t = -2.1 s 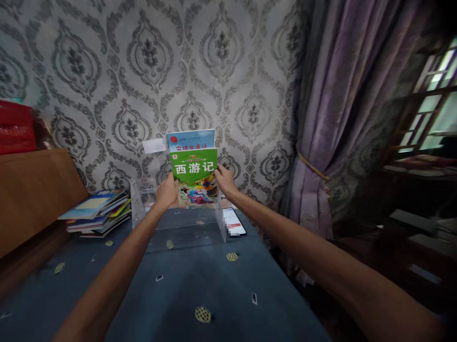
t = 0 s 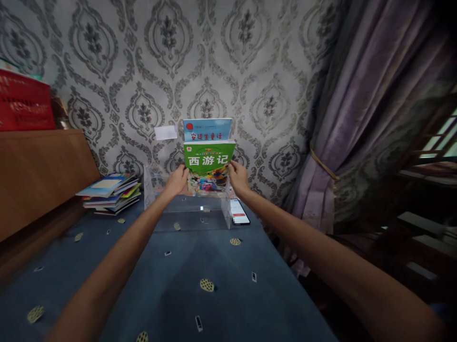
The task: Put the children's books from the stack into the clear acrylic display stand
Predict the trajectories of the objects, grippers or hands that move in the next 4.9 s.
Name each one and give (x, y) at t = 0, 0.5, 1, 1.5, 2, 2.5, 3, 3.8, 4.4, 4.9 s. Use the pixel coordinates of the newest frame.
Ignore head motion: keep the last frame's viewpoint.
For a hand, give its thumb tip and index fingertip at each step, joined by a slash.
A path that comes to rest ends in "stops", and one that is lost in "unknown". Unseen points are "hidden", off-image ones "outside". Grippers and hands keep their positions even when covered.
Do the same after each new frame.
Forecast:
small blue book with cartoon carp cover: (104, 185) (104, 185) (104, 185) (104, 185) (104, 185) (103, 186) (104, 186) (101, 251) (103, 256) (109, 286)
left hand: (186, 169)/(187, 171) (187, 164)/(188, 169) (187, 166)/(188, 170) (187, 168)/(188, 171) (181, 192)/(181, 182) (104, 200)/(101, 187) (99, 199)/(106, 195) (114, 269)/(114, 267) (104, 237)/(104, 231) (116, 257)/(117, 244)
right hand: (228, 164)/(224, 160) (227, 159)/(222, 159) (229, 163)/(224, 162) (231, 167)/(224, 165) (211, 204)/(206, 200) (198, 251)/(194, 249) stops

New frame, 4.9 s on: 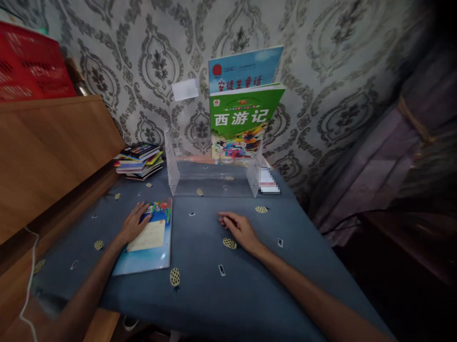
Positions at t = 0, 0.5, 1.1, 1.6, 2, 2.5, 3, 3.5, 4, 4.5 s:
small blue book with cartoon carp cover: (147, 235) (214, 253) (223, 253) (223, 255) (207, 239) stops
left hand: (149, 214)/(149, 205) (210, 224)/(208, 210) (159, 208)/(155, 202) (234, 257)/(229, 232) (247, 242)/(242, 217) (246, 251)/(247, 233) (246, 246)/(247, 238) (245, 244)/(246, 240) (247, 252)/(247, 239) (246, 249)/(245, 239)
right hand: (223, 217)/(216, 215) (239, 209)/(232, 204) (249, 205)/(242, 200) (251, 203)/(245, 201) (249, 216)/(248, 221) (252, 217)/(247, 219) (252, 218)/(244, 219) (252, 218)/(244, 219) (250, 221)/(244, 222) (259, 227)/(247, 224)

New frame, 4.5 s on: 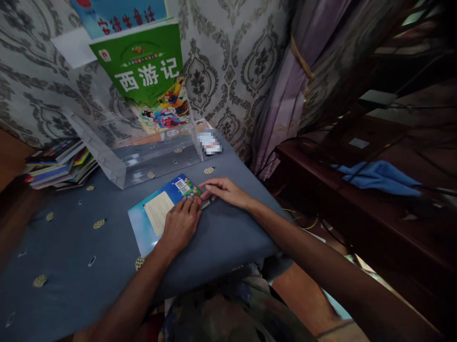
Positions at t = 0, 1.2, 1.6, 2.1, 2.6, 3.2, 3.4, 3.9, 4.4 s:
small blue book with cartoon carp cover: (166, 214) (166, 214) (165, 214) (167, 214) (185, 206) (191, 197) (189, 195) (187, 196) (187, 200)
left hand: (199, 210)/(198, 201) (198, 209)/(198, 202) (200, 211)/(199, 202) (164, 201)/(162, 194) (166, 201)/(163, 201) (167, 195)/(166, 191) (171, 198)/(172, 196) (209, 220)/(208, 207) (209, 219)/(208, 210)
right hand: (203, 187)/(195, 188) (204, 186)/(196, 189) (200, 196)/(196, 198) (203, 213)/(193, 212) (201, 177)/(194, 179) (195, 171)/(188, 170) (196, 171)/(188, 169) (203, 184)/(193, 181) (219, 203)/(208, 201)

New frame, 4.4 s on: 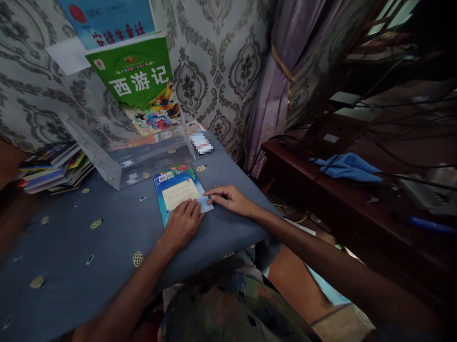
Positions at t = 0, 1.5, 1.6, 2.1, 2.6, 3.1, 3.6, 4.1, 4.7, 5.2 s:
left hand: (202, 212)/(201, 204) (200, 212)/(202, 205) (201, 213)/(202, 205) (200, 203)/(204, 194) (190, 171)/(191, 165) (172, 178)/(174, 171) (153, 184)/(161, 177) (151, 187)/(162, 178) (153, 185)/(161, 178) (169, 200)/(171, 189)
right hand: (210, 196)/(201, 196) (211, 198)/(203, 199) (209, 202)/(203, 203) (213, 208)/(209, 212) (214, 208)/(209, 213) (212, 207)/(209, 213) (193, 203)/(192, 207) (161, 196)/(155, 194) (169, 243)/(159, 237) (174, 235)/(165, 234)

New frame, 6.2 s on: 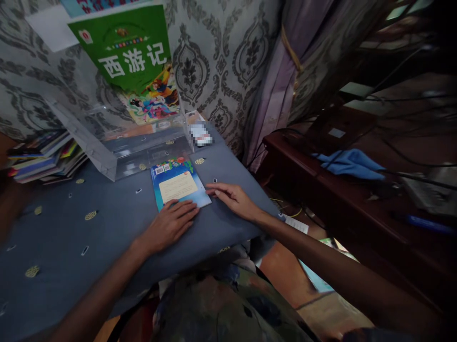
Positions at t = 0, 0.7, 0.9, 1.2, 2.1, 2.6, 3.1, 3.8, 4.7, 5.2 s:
left hand: (191, 222)/(201, 211) (201, 197)/(209, 190) (193, 179)/(199, 173) (188, 164)/(191, 159) (176, 164)/(184, 160) (155, 172)/(162, 168) (155, 171)/(161, 167) (156, 171)/(161, 168) (167, 185)/(162, 172) (182, 216)/(174, 193)
right hand: (215, 191)/(204, 186) (213, 196)/(202, 189) (212, 199)/(201, 194) (212, 201)/(202, 198) (187, 162)/(181, 158) (181, 166)/(176, 163) (175, 169)/(169, 164) (184, 164)/(178, 161) (182, 170)/(178, 160) (182, 171)/(178, 161)

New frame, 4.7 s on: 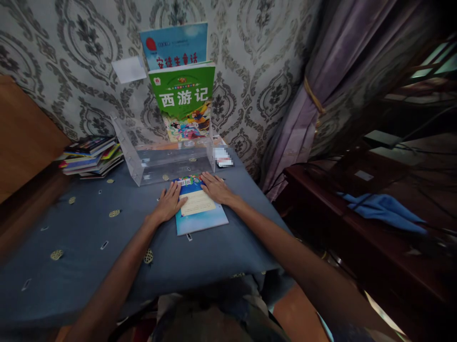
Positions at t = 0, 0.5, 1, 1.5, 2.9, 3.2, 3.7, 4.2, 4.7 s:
small blue book with cartoon carp cover: (198, 202) (196, 201) (197, 202) (204, 235) (199, 206) stops
left hand: (185, 197)/(182, 184) (197, 230)/(192, 206) (198, 232)/(192, 208) (196, 275)/(195, 239) (177, 200)/(177, 192) (177, 202)/(178, 195) (178, 194)/(178, 191) (178, 192)/(180, 185) (178, 192)/(180, 184)
right hand: (201, 185)/(199, 176) (201, 187)/(198, 177) (214, 226)/(207, 206) (233, 274)/(219, 247) (220, 206)/(222, 210) (218, 206)/(219, 209) (216, 205)/(218, 209) (209, 198)/(208, 194) (201, 186)/(196, 180)

